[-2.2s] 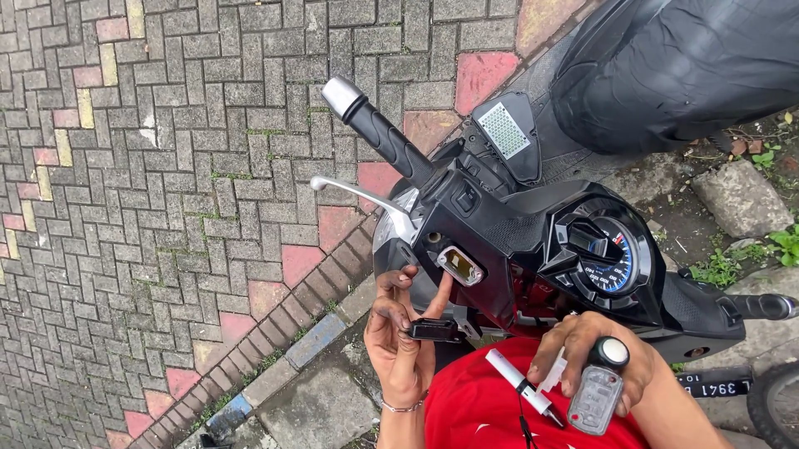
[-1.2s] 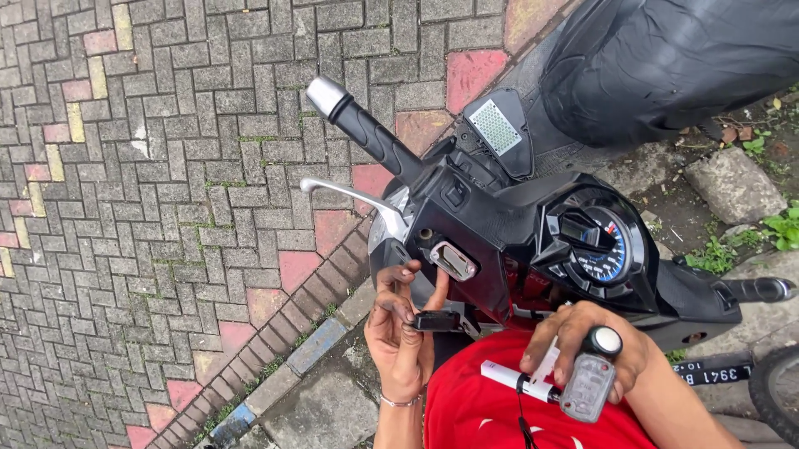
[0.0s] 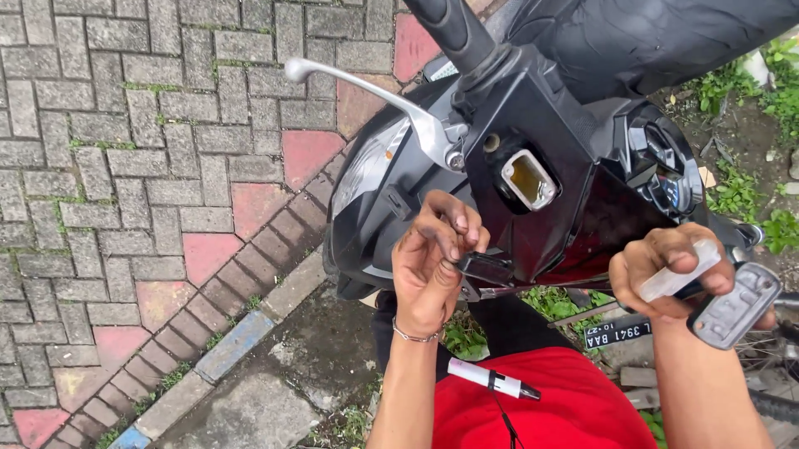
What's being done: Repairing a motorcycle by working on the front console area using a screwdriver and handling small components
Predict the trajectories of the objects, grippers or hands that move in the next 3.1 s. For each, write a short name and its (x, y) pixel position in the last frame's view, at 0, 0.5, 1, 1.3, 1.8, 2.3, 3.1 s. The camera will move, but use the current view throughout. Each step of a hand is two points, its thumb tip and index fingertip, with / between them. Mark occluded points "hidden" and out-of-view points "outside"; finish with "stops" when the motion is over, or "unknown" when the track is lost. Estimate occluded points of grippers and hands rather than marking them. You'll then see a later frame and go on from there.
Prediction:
green-handled screwdriver: (747, 290) (768, 305) (783, 174) outside (772, 198) (783, 187) (782, 187)
metal brake reservoir cap: (735, 306) outside outside outside outside outside outside
white plastic diaphragm plate: (679, 271) outside outside outside outside outside (798, 76)
black rubber diaphragm: (487, 268) (454, 325) (401, 343) (493, 363) (609, 361) (610, 309) hidden
left hand: (454, 261)/(454, 258) (432, 318)/(422, 313) (386, 354)/(377, 336) (468, 361)/(462, 351) (581, 331)/(593, 347) (601, 289)/(605, 297) (491, 326)/(486, 296)
right hand: (761, 319)/(715, 291) outside outside outside outside outside outside

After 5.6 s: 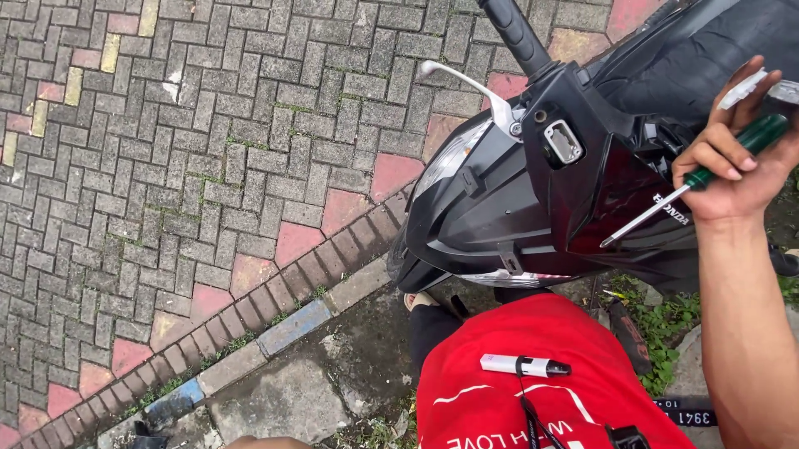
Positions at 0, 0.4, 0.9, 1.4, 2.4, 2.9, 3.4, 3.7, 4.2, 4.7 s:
metal brake reservoir cap: (785, 92) (780, 100) (773, 109) (787, 102) (794, 112) (792, 106) (794, 109) outside (790, 102) (786, 100)
white plastic diaphragm plate: (743, 89) (740, 85) (729, 101) (744, 94) (749, 103) (749, 100) (749, 100) (757, 92) (743, 95) (739, 95)
black rubber diaphragm: hidden outside (330, 376) (309, 365) (312, 386) (304, 364) (293, 335) (442, 271) (592, 227) (554, 229)
right hand: outside/(767, 77) (771, 99)/(757, 77) (792, 115)/(759, 87) outside/(766, 82) outside/(788, 90) outside/(780, 89) outside/(780, 93) outside/(791, 82) outside/(767, 86) outside/(766, 86)

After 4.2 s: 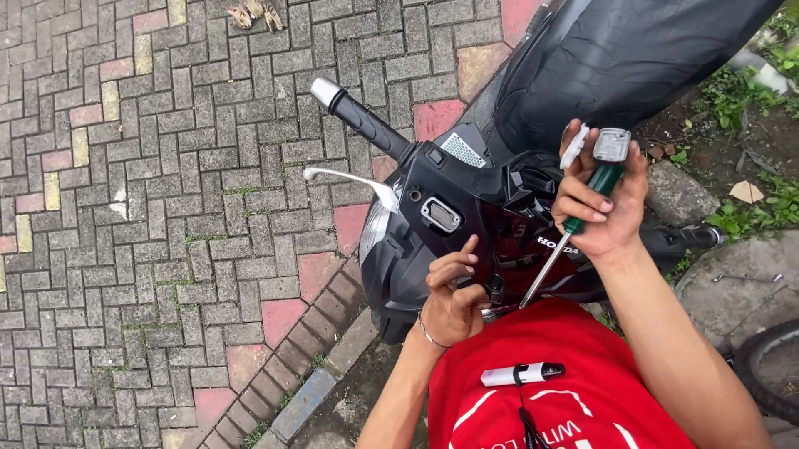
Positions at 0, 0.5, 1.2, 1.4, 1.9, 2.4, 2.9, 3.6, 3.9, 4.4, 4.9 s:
black rubber diaphragm: (494, 292) (463, 302) (407, 299) (406, 288) (427, 251) (425, 282) (417, 248) (436, 221) (439, 217) stops
left hand: (464, 286)/(482, 293) (442, 314)/(449, 312) (409, 295)/(410, 296) (409, 280)/(409, 285) (409, 250)/(412, 252) (406, 274)/(395, 284) (399, 248)/(399, 254) (414, 218)/(412, 220) (416, 211)/(413, 214) (419, 210)/(417, 212) (421, 206)/(415, 209)

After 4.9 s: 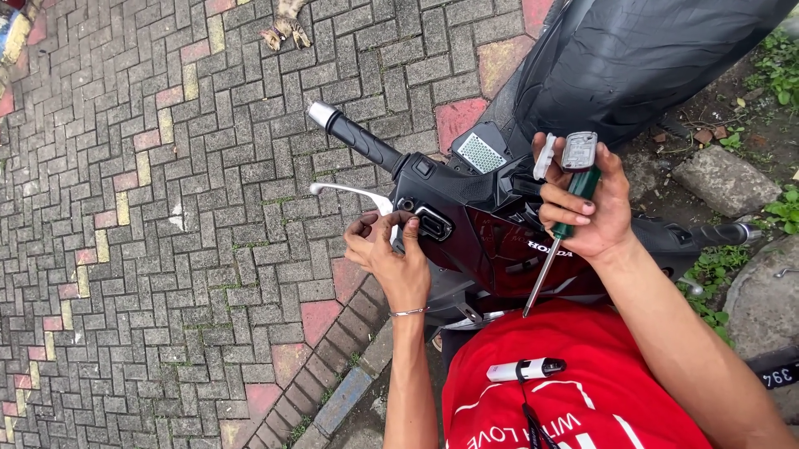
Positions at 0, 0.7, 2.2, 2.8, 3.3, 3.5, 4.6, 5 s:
left hand: (412, 218)/(407, 220) (418, 218)/(408, 223) (435, 217)/(393, 215) (422, 220)/(384, 219) (416, 227)/(407, 221) (418, 232)/(408, 219) (443, 226)/(418, 213) (444, 224)/(401, 223)

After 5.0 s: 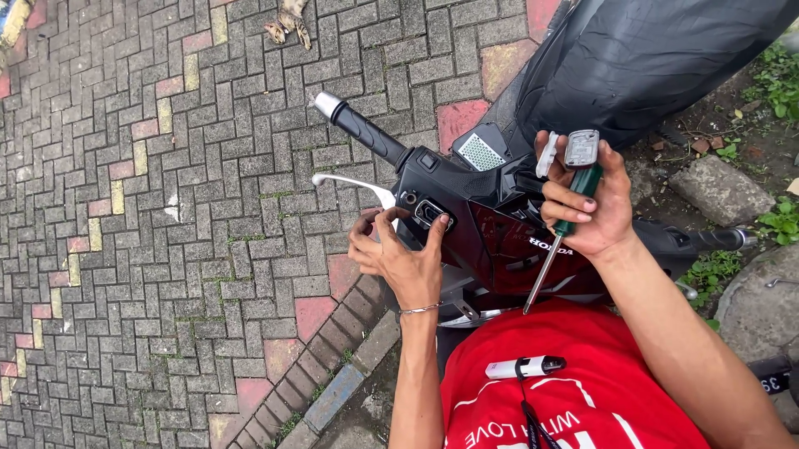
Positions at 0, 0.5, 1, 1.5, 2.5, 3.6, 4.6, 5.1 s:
green-handled screwdriver: (564, 227) (565, 226) (563, 242) (537, 268) (557, 255) (556, 257) (557, 262) (551, 264)
metal brake reservoir cap: (582, 147) (582, 148) (571, 168) (509, 268) (540, 228) (538, 229) (533, 229) (536, 218)
white plastic diaphragm plate: (547, 153) (548, 154) (536, 172) (482, 258) (440, 221) stops
left hand: (446, 219)/(404, 217) (452, 227)/(419, 212) (457, 237)/(439, 218) (473, 270)/(468, 251) (424, 224)/(437, 213) (426, 253)/(449, 220) (428, 254)/(457, 220) (436, 229)/(426, 210)
right hand: (603, 146)/(561, 141) (603, 146)/(561, 141) (595, 164)/(544, 159) (527, 270)/(487, 266) (563, 227)/(516, 221) (560, 229)/(515, 224) (551, 234)/(509, 218) (555, 219)/(511, 207)

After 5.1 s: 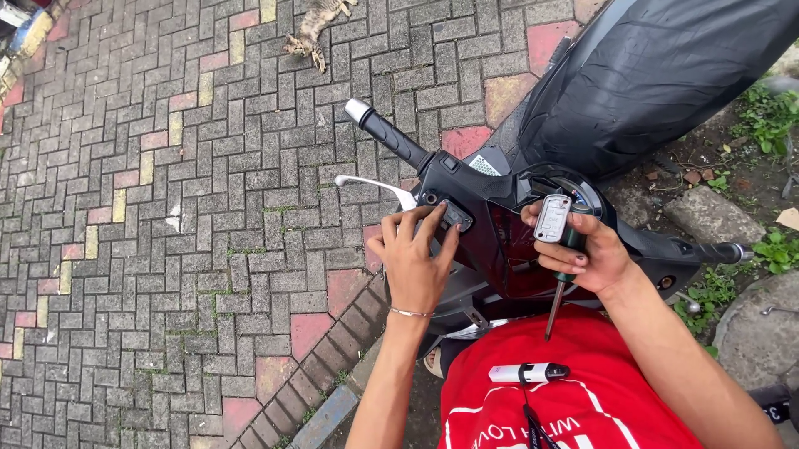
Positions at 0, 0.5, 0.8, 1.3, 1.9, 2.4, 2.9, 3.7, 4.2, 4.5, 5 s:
green-handled screwdriver: (567, 262) (570, 260) (567, 261) (568, 258) (567, 259) (567, 264) (547, 235) (461, 213) (462, 222) stops
metal brake reservoir cap: (552, 218) (553, 220) (554, 220) (554, 218) (552, 217) (550, 221) (492, 217) (462, 216) (446, 215) stops
left hand: (457, 227)/(448, 208) (465, 219)/(453, 208) (466, 219)/(452, 207) (473, 232)/(437, 204) (470, 232)/(441, 206) (464, 225)/(455, 217) (469, 244)/(459, 214) (436, 277)/(438, 266) (436, 266)/(441, 255) (432, 249)/(436, 232) (443, 219)/(445, 208)
right hand: (571, 219)/(527, 208) (572, 219)/(530, 209) (571, 219)/(531, 208) (574, 217)/(531, 208) (570, 218)/(528, 208) (568, 220)/(527, 210) (501, 218)/(495, 210) (450, 224)/(450, 198) (449, 229)/(450, 208) stops

